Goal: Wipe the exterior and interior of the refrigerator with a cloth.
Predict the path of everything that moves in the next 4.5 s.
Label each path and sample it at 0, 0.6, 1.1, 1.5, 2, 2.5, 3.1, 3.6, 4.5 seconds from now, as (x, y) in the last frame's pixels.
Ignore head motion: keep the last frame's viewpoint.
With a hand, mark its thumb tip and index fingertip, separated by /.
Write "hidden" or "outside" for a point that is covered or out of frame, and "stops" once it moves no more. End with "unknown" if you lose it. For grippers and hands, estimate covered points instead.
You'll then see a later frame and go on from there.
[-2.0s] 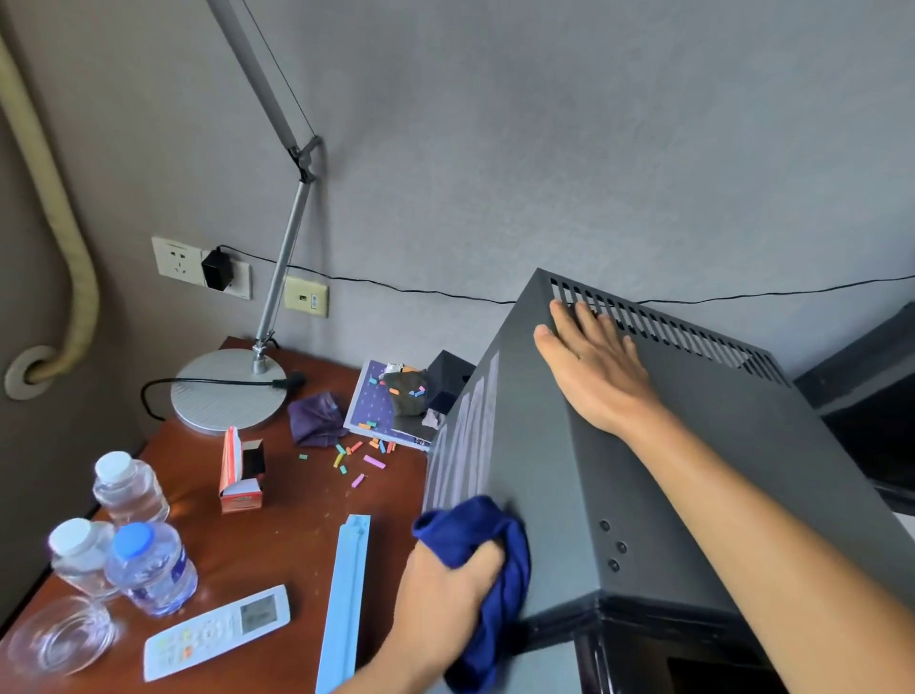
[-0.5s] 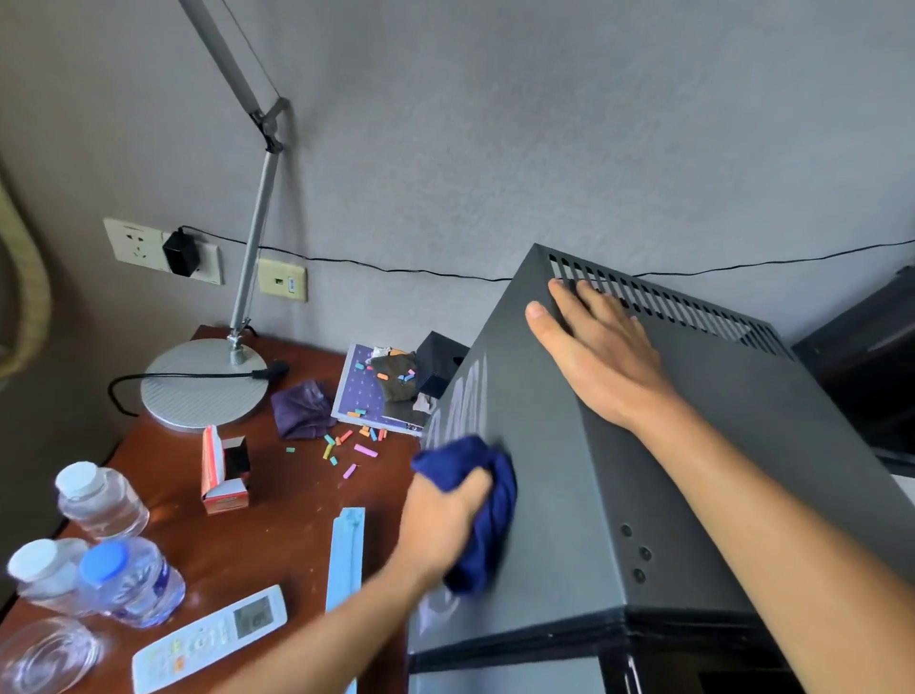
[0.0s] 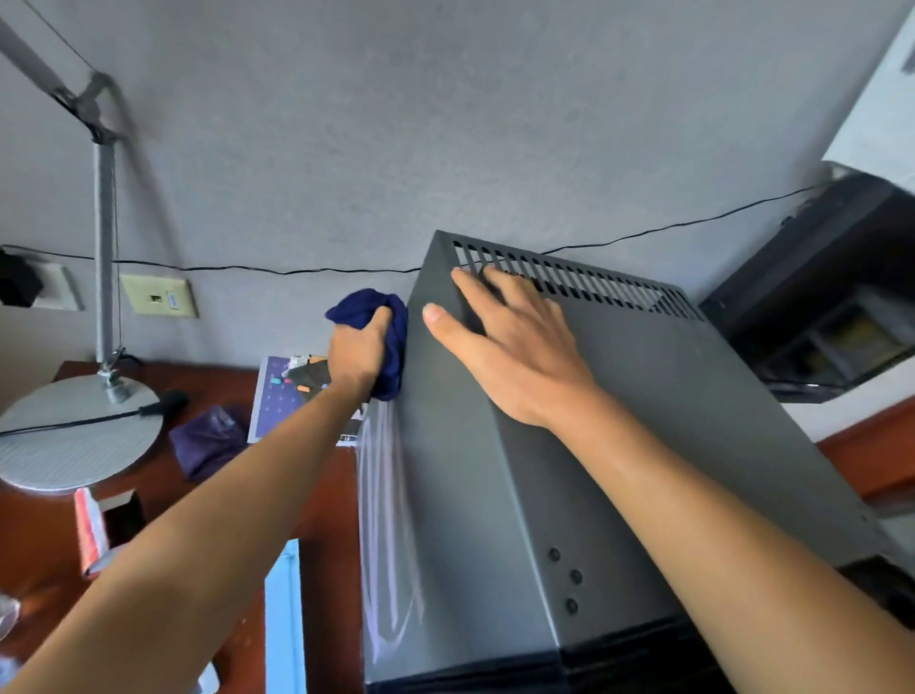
dark blue cloth: (376, 329) (394, 660) (378, 378) (377, 361) outside (374, 456) (371, 447) (374, 692) (355, 389)
left hand: (385, 309)/(384, 321) (425, 645)/(414, 640) (387, 352)/(380, 372) (381, 338)/(377, 361) outside/(406, 689) (373, 434)/(375, 441) (376, 430)/(365, 437) outside/(379, 657) (369, 392)/(352, 394)
right hand: (434, 306)/(456, 265) (427, 317)/(457, 273) (427, 315)/(452, 267) (430, 310)/(451, 264) (428, 327)/(456, 270) (426, 321)/(451, 266) (430, 319)/(452, 266) (428, 332)/(455, 271) (437, 320)/(454, 266)

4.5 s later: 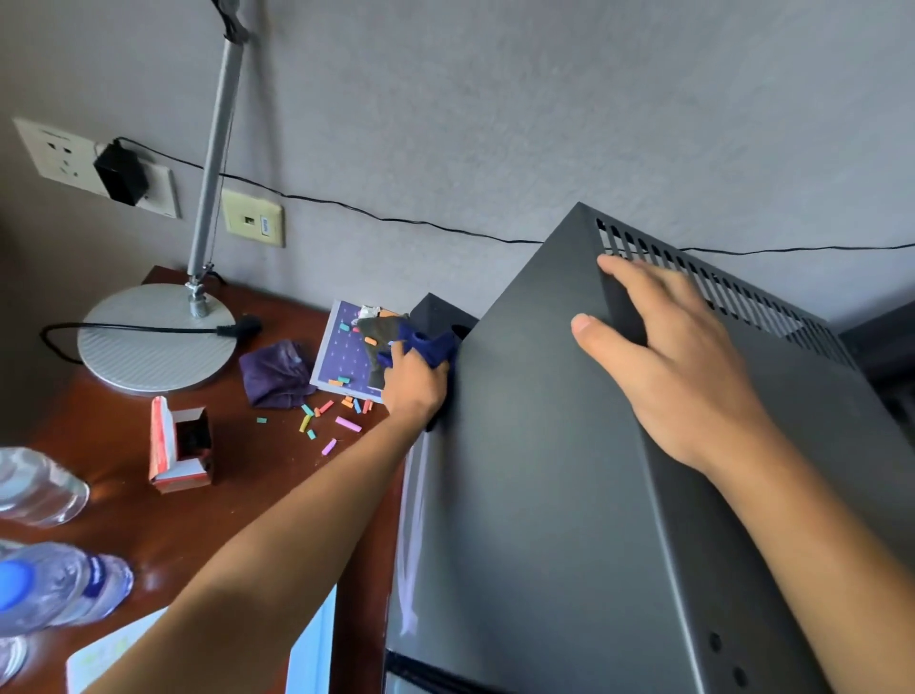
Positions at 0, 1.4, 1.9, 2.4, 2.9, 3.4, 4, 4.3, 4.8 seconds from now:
dark blue cloth: (427, 355) (414, 603) (413, 573) (389, 552) (388, 536) (413, 500) (425, 491) (390, 495) (405, 461)
left hand: (442, 362)/(422, 359) (436, 599)/(416, 601) (427, 571)/(415, 580) (389, 541)/(389, 544) (388, 526)/(388, 522) (411, 494)/(414, 495) (425, 486)/(427, 492) (394, 490)/(389, 487) (405, 455)/(404, 458)
right hand: (588, 312)/(605, 250) (584, 347)/(607, 253) (587, 345)/(608, 252) (590, 345)/(611, 252) (589, 350)/(604, 253) (588, 349)/(605, 248) (581, 352)/(601, 248) (576, 347)/(605, 245) (569, 350)/(606, 244)

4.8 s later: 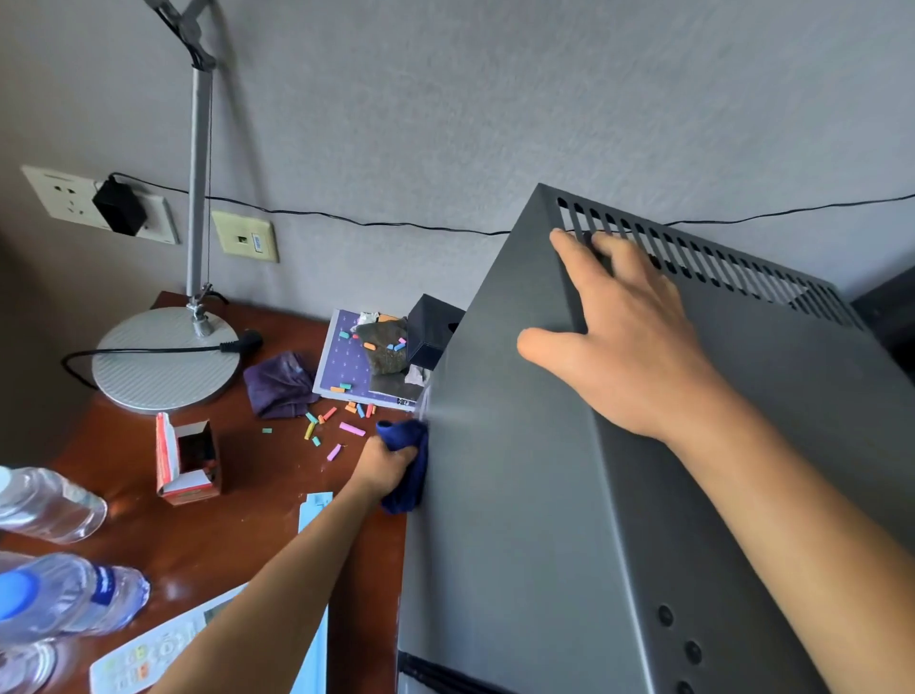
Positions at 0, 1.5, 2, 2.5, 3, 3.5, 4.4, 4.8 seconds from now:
dark blue cloth: (407, 461) (404, 392) (480, 306) (395, 647) outside outside outside outside
left hand: (407, 454)/(406, 458) (417, 391)/(416, 409) (509, 333)/(508, 310) (425, 669)/(412, 622) outside outside outside outside
right hand: (523, 329)/(557, 220) (529, 320)/(554, 214) (537, 304)/(550, 234) (519, 339)/(559, 255) (560, 550)/(522, 501) outside outside outside

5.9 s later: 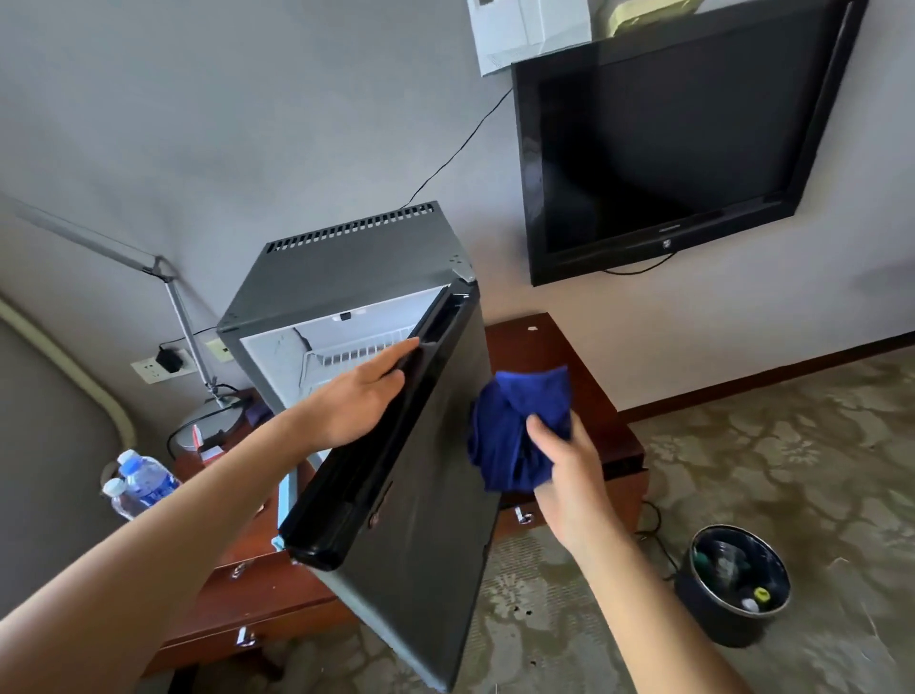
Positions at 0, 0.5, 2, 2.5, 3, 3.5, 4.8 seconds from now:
dark blue cloth: (516, 426) (446, 395) (520, 392) (367, 479) (491, 372) (312, 515) (513, 445)
gray mini fridge door: (415, 486) (397, 506) (403, 468) (396, 427) (370, 425) (381, 408) (379, 399)
left hand: (396, 370)/(416, 343) (405, 359)/(421, 337) (373, 398)/(380, 361) (342, 387)/(360, 355) (314, 370)/(342, 343) (309, 361)/(339, 336) (310, 354)/(340, 331)
right hand: (524, 420)/(529, 402) (413, 415)/(438, 370) (531, 367)/(525, 364) (329, 492)/(353, 480) (475, 369)/(490, 368) (271, 516)/(299, 503) (512, 428)/(524, 439)

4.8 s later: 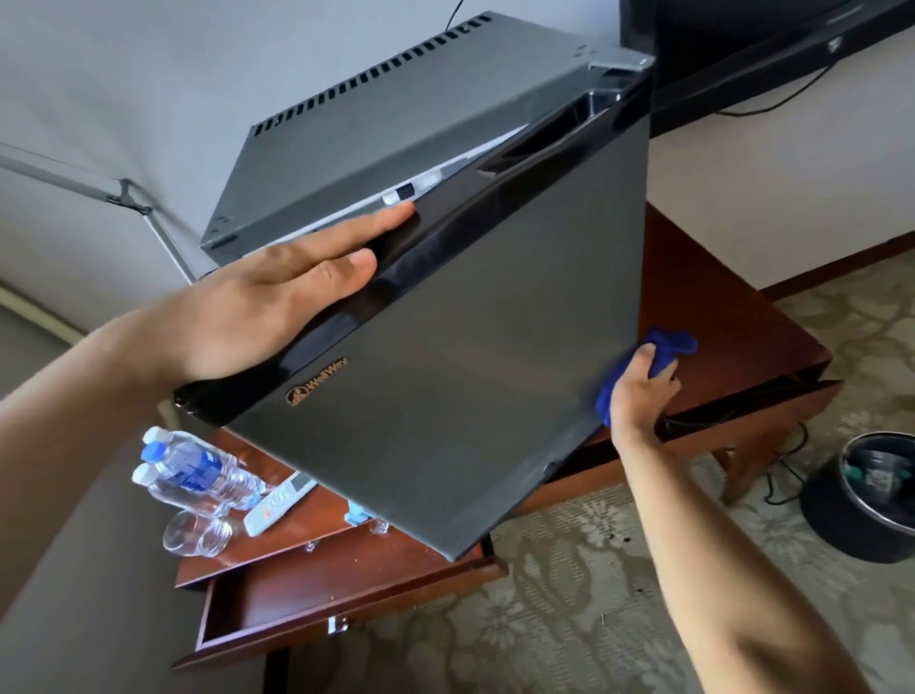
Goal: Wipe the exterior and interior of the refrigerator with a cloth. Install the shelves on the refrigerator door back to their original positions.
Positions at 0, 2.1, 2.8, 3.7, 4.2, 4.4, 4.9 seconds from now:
dark blue cloth: (639, 369) (685, 351) (689, 415) hidden hidden hidden hidden
gray mini fridge door: (465, 329) (482, 364) (510, 403) (864, 336) (872, 299) stops
light blue door shelf: (357, 512) (357, 512) (357, 512) (357, 512) (357, 512) (357, 512) (326, 448)
left hand: (366, 255)/(412, 204) (355, 225)/(346, 281) (375, 272)/(408, 338) outside/(514, 520) (443, 605)/(372, 497) (379, 624)/(308, 541) (294, 573)/(259, 523)
right hand: (649, 347)/(657, 360) (668, 288)/(651, 325) (536, 210)/(522, 138) outside (489, 533)/(485, 443) (400, 578)/(392, 498) (314, 507)/(324, 482)

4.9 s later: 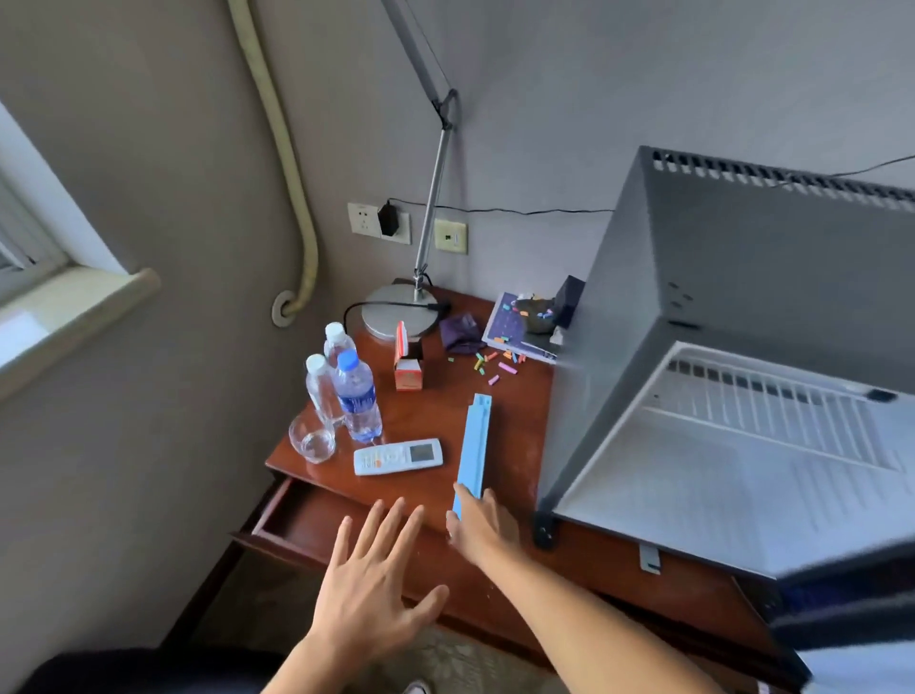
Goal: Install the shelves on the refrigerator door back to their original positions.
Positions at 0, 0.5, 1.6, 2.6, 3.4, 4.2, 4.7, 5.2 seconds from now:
gray mini fridge door: (865, 651) (865, 651) (865, 651) (865, 651) (865, 651) (865, 651) (865, 651) outside
light blue door shelf: (473, 452) (477, 471) outside outside outside outside outside outside
left hand: (446, 591)/(422, 508) (441, 506)/(449, 449) outside outside outside outside outside outside
right hand: (449, 509)/(458, 485) (521, 529)/(509, 514) outside outside outside outside unknown

